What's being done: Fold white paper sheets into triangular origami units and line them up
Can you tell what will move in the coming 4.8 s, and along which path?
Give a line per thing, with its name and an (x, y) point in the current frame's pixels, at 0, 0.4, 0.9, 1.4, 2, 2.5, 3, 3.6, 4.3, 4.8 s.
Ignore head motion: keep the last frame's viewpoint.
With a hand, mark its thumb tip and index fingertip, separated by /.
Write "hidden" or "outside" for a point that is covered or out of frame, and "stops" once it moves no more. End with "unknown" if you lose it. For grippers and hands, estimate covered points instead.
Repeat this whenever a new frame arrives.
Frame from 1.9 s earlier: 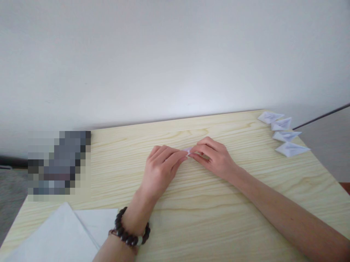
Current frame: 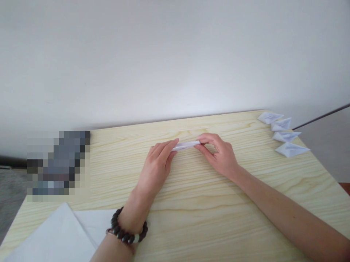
white folded origami paper: (185, 146) (183, 151) (180, 152) (181, 171) (177, 180) (177, 179) (178, 172) (178, 165) (178, 162) (178, 160)
left hand: (175, 152)/(179, 142) (181, 155)/(181, 149) (181, 156)/(180, 150) (188, 158)/(188, 159) (188, 161)/(188, 169) (189, 163)/(189, 168) (189, 160)/(189, 164) (188, 159)/(189, 159) (187, 158)/(187, 158) (186, 156)/(186, 157)
right hand: (198, 146)/(196, 140) (195, 148)/(192, 143) (197, 148)/(194, 147) (196, 157)/(192, 158) (194, 164)/(189, 166) (192, 164)/(195, 167) (194, 160)/(194, 164) (191, 160)/(192, 163) (191, 160)/(191, 163) (195, 159)/(189, 161)

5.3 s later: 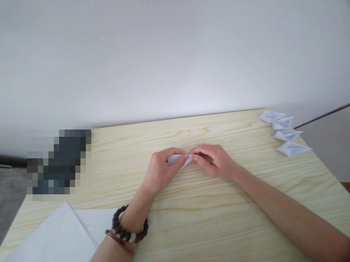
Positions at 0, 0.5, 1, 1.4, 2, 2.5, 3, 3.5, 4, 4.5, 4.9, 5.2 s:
white folded origami paper: (178, 159) (183, 147) (191, 147) (195, 150) (193, 150) (194, 151) (195, 151) (195, 148) (195, 148) (194, 146) (188, 138) (189, 143)
left hand: (187, 156)/(186, 158) (182, 149)/(182, 148) (181, 150)/(174, 148) (183, 152)/(179, 149) (184, 153)/(182, 149) (185, 154)/(187, 155) (182, 152)/(185, 149) (182, 152)/(177, 153) (181, 150)/(181, 152) (182, 151)/(183, 151) (179, 146)/(177, 147) (183, 151)/(182, 152)
right hand: (195, 158)/(190, 159) (197, 149)/(195, 153) (196, 148)/(194, 143) (197, 150)/(195, 148) (196, 152)/(195, 150) (195, 155)/(194, 153) (195, 151)/(193, 150) (193, 151)/(194, 141) (194, 148)/(195, 141) (197, 148)/(194, 136) (203, 137)/(197, 142) (201, 140)/(197, 142)

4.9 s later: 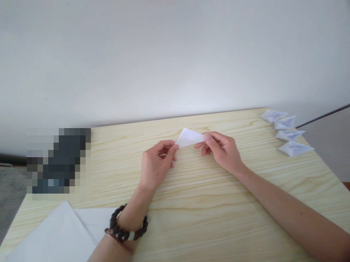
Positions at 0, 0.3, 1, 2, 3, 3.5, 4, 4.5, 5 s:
white folded origami paper: (189, 138) (190, 142) (189, 143) (188, 143) (189, 149) (190, 148) (191, 147) (189, 148) (191, 152)
left hand: (179, 146)/(178, 146) (183, 151)/(183, 152) (184, 153)/(186, 154) (185, 153)/(185, 154) (189, 157)/(181, 135) (191, 160)/(185, 139) (189, 158)/(185, 142) (187, 156)/(183, 139) (188, 160)/(187, 139)
right hand: (204, 136)/(198, 142) (202, 139)/(198, 141) (201, 139)/(196, 141) (200, 140)/(195, 142) (199, 143)/(195, 142) (195, 155)/(194, 138) (195, 154)/(198, 160) (196, 155)/(197, 159) (195, 154)/(200, 161)

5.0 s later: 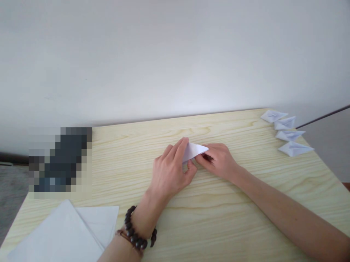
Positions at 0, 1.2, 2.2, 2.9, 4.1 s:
white folded origami paper: (192, 151) (190, 153) (188, 152) (188, 153) (186, 160)
left hand: (188, 160)/(187, 139) (189, 157)/(188, 139) (187, 153)/(185, 139) (182, 148)/(183, 138) (186, 147)/(184, 147)
right hand: (195, 154)/(200, 160) (199, 150)/(196, 150) (201, 150)/(191, 151) (201, 150)/(191, 152) (196, 155)/(197, 161)

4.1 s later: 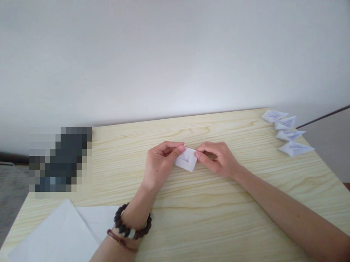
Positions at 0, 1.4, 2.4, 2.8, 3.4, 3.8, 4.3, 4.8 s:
white folded origami paper: (186, 159) (194, 155) (191, 159) (182, 158) (182, 155) (184, 153) (187, 150) (186, 163)
left hand: (186, 147)/(184, 146) (194, 156)/(196, 167) (193, 153)/(193, 158) (179, 146)/(180, 151) (188, 160)/(184, 156) (191, 160)/(186, 157) (188, 156)/(189, 158) (186, 153)/(187, 159)
right hand: (196, 155)/(197, 161) (199, 149)/(205, 159) (194, 151)/(193, 155) (192, 156)/(192, 160) (195, 152)/(195, 158) (196, 151)/(201, 159) (197, 150)/(204, 159) (193, 158)/(202, 166)

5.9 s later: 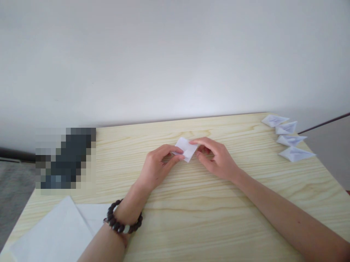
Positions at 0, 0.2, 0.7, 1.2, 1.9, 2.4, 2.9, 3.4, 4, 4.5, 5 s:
left hand: (183, 156)/(182, 153) (183, 156)/(183, 155) (181, 153)/(181, 153) (178, 157)/(183, 152) (179, 155)/(185, 150) (179, 153)/(180, 154) (179, 153)/(178, 152) (179, 151)/(180, 151) (178, 151)/(178, 152) (183, 154)/(181, 144) (184, 153)/(183, 153)
right hand: (198, 153)/(190, 145) (197, 152)/(190, 148) (195, 156)/(191, 151) (194, 155)/(189, 156) (192, 156)/(185, 153) (193, 151)/(193, 152) (192, 150)/(196, 155) (192, 150)/(197, 155) (196, 154)/(185, 158) (198, 152)/(192, 157) (190, 154)/(192, 151)

